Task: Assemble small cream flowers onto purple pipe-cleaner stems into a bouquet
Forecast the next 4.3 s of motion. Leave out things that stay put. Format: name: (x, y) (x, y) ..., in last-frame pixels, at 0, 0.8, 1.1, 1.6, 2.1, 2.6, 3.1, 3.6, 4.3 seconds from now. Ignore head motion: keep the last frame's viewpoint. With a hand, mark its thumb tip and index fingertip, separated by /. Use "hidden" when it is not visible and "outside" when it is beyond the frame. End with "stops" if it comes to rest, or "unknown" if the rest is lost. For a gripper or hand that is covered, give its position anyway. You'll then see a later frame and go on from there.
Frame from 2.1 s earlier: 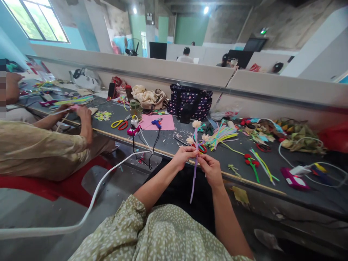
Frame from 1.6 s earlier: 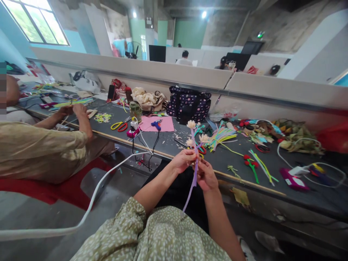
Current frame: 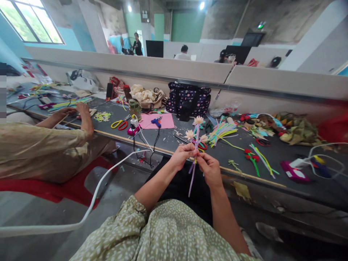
left hand: (217, 152)/(215, 154) (219, 150)/(216, 150) (218, 149)/(216, 150) (219, 151)/(217, 152) (218, 147)/(219, 148) (217, 149)/(217, 153) (216, 156)/(217, 158) (216, 157)/(216, 161) (211, 154)/(212, 153)

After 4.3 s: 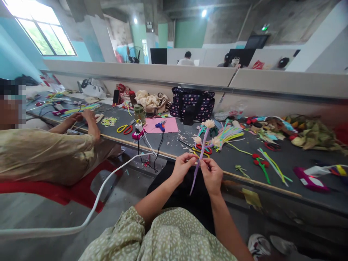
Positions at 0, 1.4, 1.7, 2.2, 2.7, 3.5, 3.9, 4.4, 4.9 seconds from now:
left hand: (215, 159)/(216, 158) (221, 156)/(223, 158) (219, 157)/(219, 156) (218, 157)/(215, 159) (218, 157)/(217, 158) (220, 158)/(220, 160) (219, 154)/(222, 154) (221, 156)/(218, 157) (221, 156)/(219, 157)

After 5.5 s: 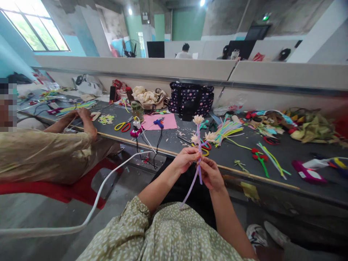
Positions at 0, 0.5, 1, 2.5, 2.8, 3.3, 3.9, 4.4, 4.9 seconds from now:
cream flower bouquet with purple pipe-cleaner stems: (200, 153) (201, 152) (201, 152) (194, 149) (193, 151) (195, 150) (197, 151) (193, 148) (195, 152)
left hand: (219, 155)/(218, 156) (220, 159)/(218, 158) (217, 159)/(217, 161) (216, 152)/(213, 152) (216, 151)/(214, 152) (214, 153)/(214, 154) (215, 149)/(217, 151) (216, 153)/(212, 154) (217, 154)/(213, 155)
right hand: (218, 161)/(217, 163) (220, 156)/(219, 157) (218, 156)/(218, 156) (213, 157)/(211, 157) (214, 157)/(212, 157) (215, 158)/(213, 158) (216, 156)/(215, 158) (214, 157)/(213, 157) (216, 158)/(214, 160)

